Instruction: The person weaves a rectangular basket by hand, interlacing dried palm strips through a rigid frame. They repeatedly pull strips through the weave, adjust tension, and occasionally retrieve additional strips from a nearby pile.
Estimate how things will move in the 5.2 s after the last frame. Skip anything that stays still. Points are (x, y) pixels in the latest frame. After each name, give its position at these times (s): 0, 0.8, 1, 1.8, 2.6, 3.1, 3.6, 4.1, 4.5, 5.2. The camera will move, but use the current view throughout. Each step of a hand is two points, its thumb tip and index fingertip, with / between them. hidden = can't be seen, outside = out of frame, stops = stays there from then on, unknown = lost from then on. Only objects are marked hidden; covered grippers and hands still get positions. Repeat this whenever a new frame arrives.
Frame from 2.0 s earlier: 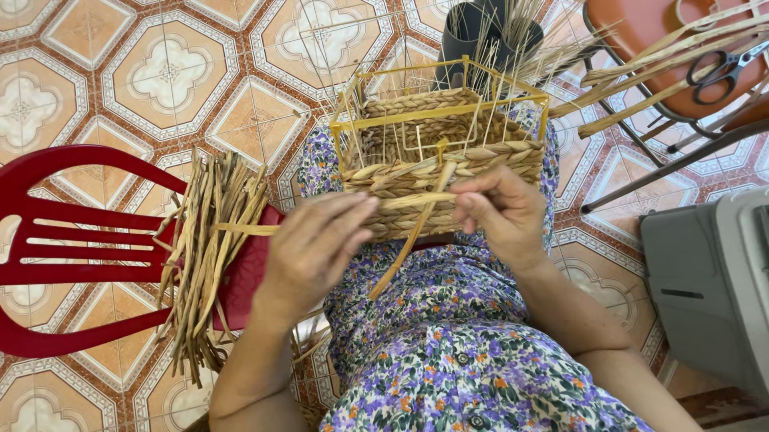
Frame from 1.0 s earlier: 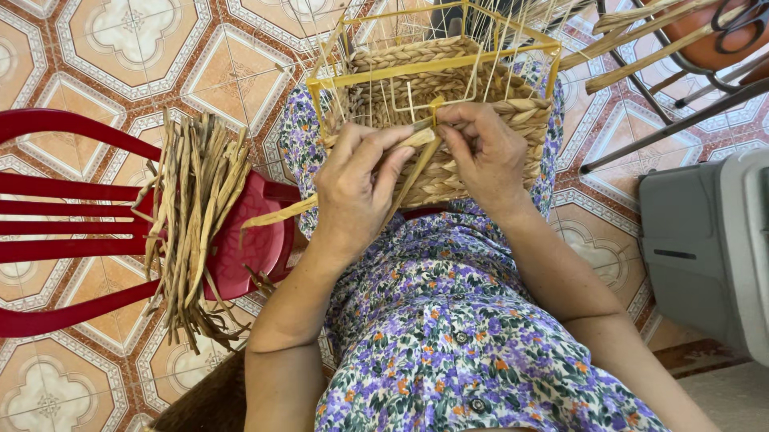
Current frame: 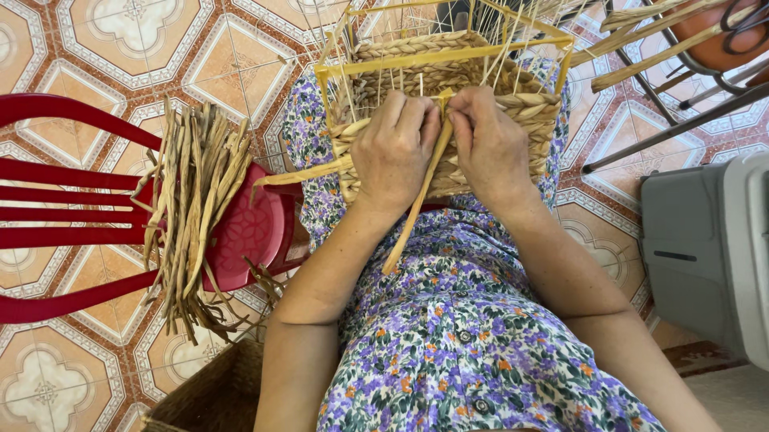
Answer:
long dried palm strip: (336, 166) (338, 195) (338, 193) (430, 117) (413, 129) (401, 128) (385, 108) (405, 109) (397, 86) (372, 202)
short dried palm strip: (421, 196) (413, 207) (403, 219) (404, 182) (402, 199) (357, 181) (382, 166) (422, 129) (411, 108) (383, 133)
left hand: (436, 108)/(425, 109) (425, 115)/(429, 108) (428, 117)/(431, 108) (420, 114)/(403, 115) (422, 162)/(402, 116) (380, 132)/(388, 130) (316, 61)/(341, 55) (417, 115)/(422, 94) (415, 106)/(406, 98) (361, 127)/(363, 130)
right hand: (455, 110)/(464, 99) (451, 107)/(460, 91) (449, 106)/(467, 84) (457, 106)/(462, 108) (446, 114)/(450, 105) (422, 135)/(422, 112) (430, 112)/(431, 102) (441, 110)/(441, 99) (438, 107)/(438, 96) (424, 107)/(426, 101)

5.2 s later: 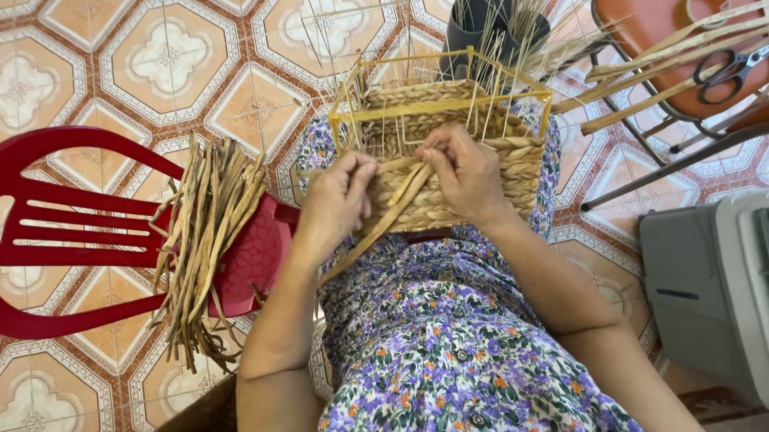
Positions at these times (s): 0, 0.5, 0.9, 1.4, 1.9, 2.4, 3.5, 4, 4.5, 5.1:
long dried palm strip: (379, 228) (296, 235) (248, 119) (270, 241) (270, 214) (365, 163) (358, 180) (361, 161) (187, 156) (227, 100)
short dried palm strip: (390, 166) (323, 179) (397, 156) (402, 173) (382, 192) (371, 168) (356, 157) (369, 170) (352, 165) (364, 166)
left hand: (371, 161)/(372, 163) (395, 185)/(400, 161) (403, 172)/(393, 159) (412, 182)/(411, 174) (370, 170)/(365, 155) (363, 168)/(367, 151) (352, 162)/(338, 149) (363, 197)/(374, 152) (330, 169)/(318, 160) (367, 176)/(365, 168)
right hand: (427, 145)/(429, 140) (413, 176)/(411, 151) (412, 151)/(416, 141) (410, 155)/(406, 147) (403, 155)/(405, 150) (386, 169)/(384, 151) (384, 151)/(389, 144) (393, 145)/(399, 134) (363, 167)/(364, 157) (373, 149)/(369, 140)

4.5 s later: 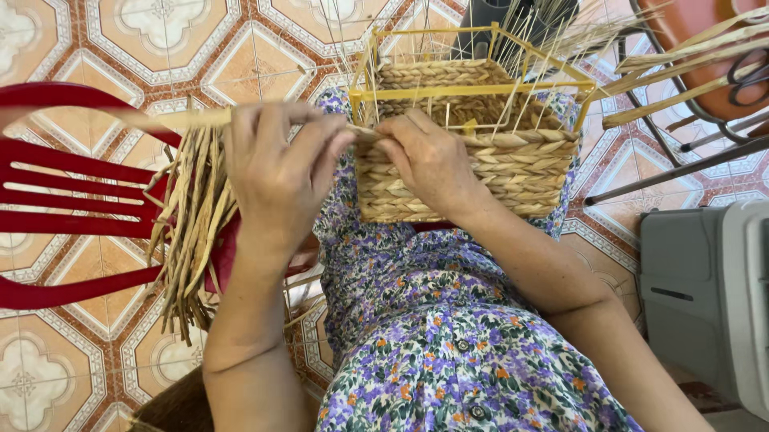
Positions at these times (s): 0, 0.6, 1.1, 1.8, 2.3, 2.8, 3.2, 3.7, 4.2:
woven basket with yellow frame: (466, 126) (465, 129) (469, 126) (464, 133) (469, 128) (472, 127) (484, 127) (490, 128) (484, 132)
long dried palm strip: (204, 118) (250, 58) (228, 176) (345, 160) (336, 199) (346, 202) stops
short dried palm strip: (370, 142) (381, 145) (359, 168) (341, 135) (357, 113) (366, 137) stops
left hand: (350, 143)/(338, 133) (386, 154)/(385, 145) (328, 150)/(318, 150) (353, 164)/(343, 151) (357, 129)/(365, 107) (330, 141)/(326, 134) (317, 151)/(331, 151) (324, 152)/(334, 158) (271, 131)/(275, 140)
right hand: (381, 144)/(383, 134) (392, 126)/(389, 116) (385, 127)/(391, 120) (366, 142)/(366, 129) (387, 145)/(371, 123) (399, 148)/(388, 119) (485, 140)/(467, 131) (477, 148)/(462, 142) (472, 151)/(456, 147)

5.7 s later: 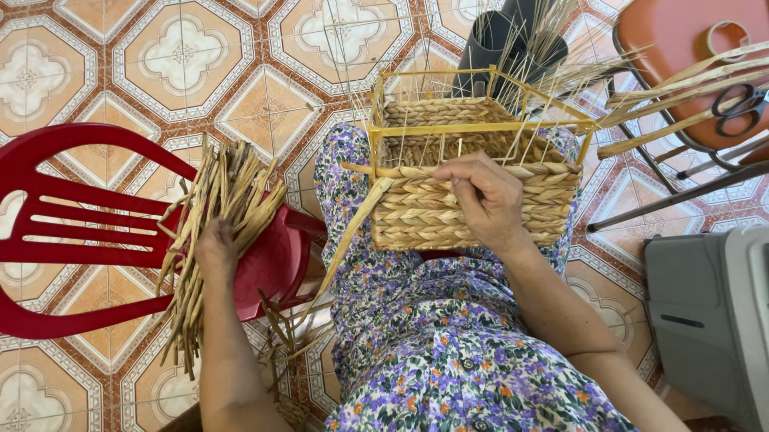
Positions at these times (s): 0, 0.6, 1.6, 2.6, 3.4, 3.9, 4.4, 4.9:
woven basket with yellow frame: (475, 162) (468, 155) (466, 157) (473, 154) (481, 157) (473, 147) (426, 154) (430, 151)
long dried palm strip: (348, 234) (348, 234) (348, 234) (371, 192) (355, 191) (490, 210) (490, 198) (490, 198)
long dried palm strip: (222, 216) (284, 170) (252, 276) (319, 171) (361, 160) (494, 123) (443, 152) (446, 154)
left hand: (226, 221)/(226, 216) (268, 185)/(267, 175) (367, 168)/(367, 159) (380, 207)/(351, 148) (372, 170)/(379, 166) (332, 106)/(324, 89) (330, 181)/(302, 163) (333, 183)/(301, 161)
right hand: (460, 175)/(444, 171) (415, 167)/(410, 157) (383, 159)/(386, 149) (382, 165)/(382, 152) (372, 165)/(384, 158) (621, 124)/(658, 131) (560, 136)/(559, 126) (554, 147)/(552, 131)

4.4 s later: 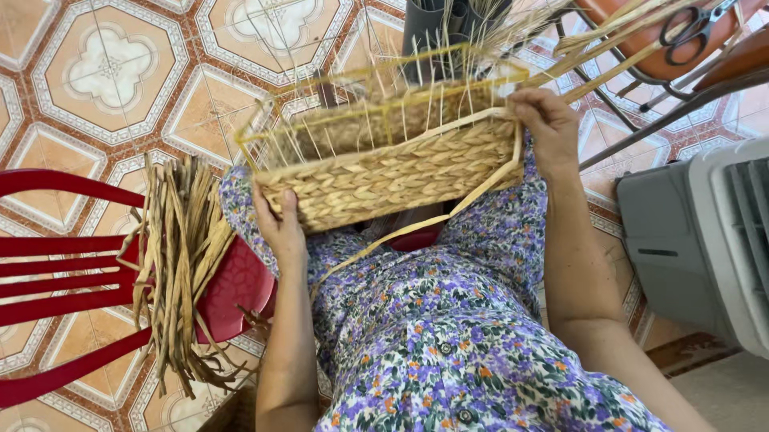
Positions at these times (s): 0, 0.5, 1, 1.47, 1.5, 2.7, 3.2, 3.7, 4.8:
woven basket with yellow frame: (384, 150) (387, 147) (374, 147) (373, 146) (371, 146) stops
long dried palm strip: (439, 218) (439, 218) (439, 218) (439, 218) (439, 218) (378, 123) (321, 142) (338, 135) (437, 140)
long dried palm strip: (402, 144) (405, 147) (394, 150) (448, 165) (413, 192) (492, 99) (345, 156) (343, 125) (336, 138)
left hand: (291, 193)/(259, 179) (293, 195)/(255, 178) (391, 128)/(412, 117) (460, 108)/(473, 95) (460, 111)/(472, 96) (488, 127)/(485, 99) (455, 120)/(449, 112) (460, 108)/(459, 101) (412, 126)/(403, 123)
right hand: (518, 110)/(515, 100) (513, 123)/(508, 106) (492, 114)/(491, 97) (494, 103)/(496, 93) (494, 103)/(495, 92) (493, 95)/(493, 91) (467, 116)/(465, 99) (474, 103)/(472, 94) (467, 105)/(467, 94)

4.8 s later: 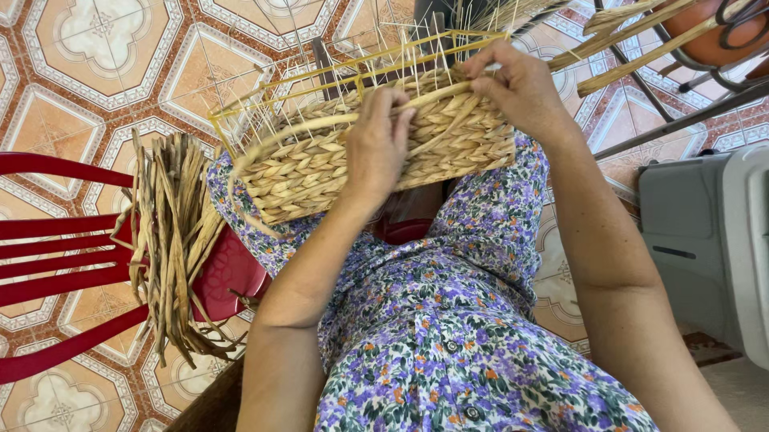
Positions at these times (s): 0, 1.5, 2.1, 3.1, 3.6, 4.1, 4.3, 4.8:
woven basket with yellow frame: (367, 134) (364, 135) (366, 133) (361, 147) (372, 138) (366, 140) (372, 144) (377, 147)
long dried palm strip: (439, 134) (437, 42) (402, 119) (323, 127) (332, 134) (424, 120) (427, 136) (399, 175)
long dried palm strip: (330, 121) (330, 141) (417, 134) (342, 20) (350, 30) (328, 58) (323, 65) (330, 143)
left hand: (413, 108)/(403, 105) (469, 105)/(467, 97) (388, 127)/(374, 119) (444, 124)/(430, 118) (452, 110)/(451, 117) (407, 134)/(400, 126) (397, 160)/(399, 151) (275, 168)/(257, 161)
right hand: (475, 85)/(475, 72) (468, 79)/(462, 73) (454, 84)/(461, 77) (442, 94)/(443, 85) (453, 92)/(445, 88) (440, 103)/(443, 95) stops

